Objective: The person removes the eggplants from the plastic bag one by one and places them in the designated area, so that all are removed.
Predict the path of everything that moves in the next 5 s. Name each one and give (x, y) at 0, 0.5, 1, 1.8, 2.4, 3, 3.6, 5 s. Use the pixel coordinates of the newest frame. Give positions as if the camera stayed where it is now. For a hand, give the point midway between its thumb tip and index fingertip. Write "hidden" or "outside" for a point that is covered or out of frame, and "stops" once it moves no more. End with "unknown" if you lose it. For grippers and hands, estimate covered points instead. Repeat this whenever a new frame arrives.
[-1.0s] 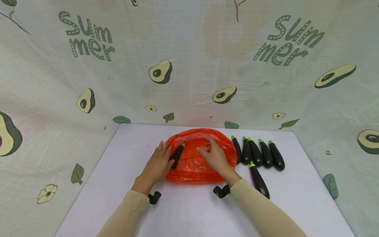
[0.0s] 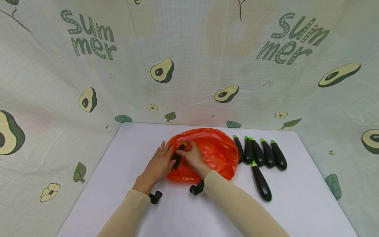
dark purple eggplant with green stem: (179, 155) (179, 156) (180, 157) (191, 153) (196, 153) (202, 152) (210, 151) (249, 153)
right hand: (183, 146) (181, 147) (183, 148) (193, 147) (197, 146) (203, 145) (211, 144) (251, 146)

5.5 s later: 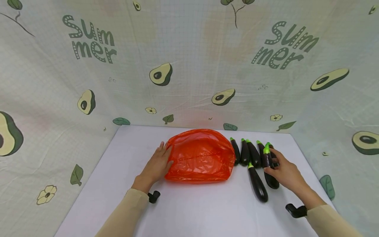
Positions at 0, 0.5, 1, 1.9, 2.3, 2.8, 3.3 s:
dark purple eggplant with green stem: (269, 168) (275, 176) (274, 180) (272, 184) (271, 184) (270, 185) hidden
right hand: (271, 161) (277, 168) (275, 171) (273, 176) (271, 176) (269, 176) unknown

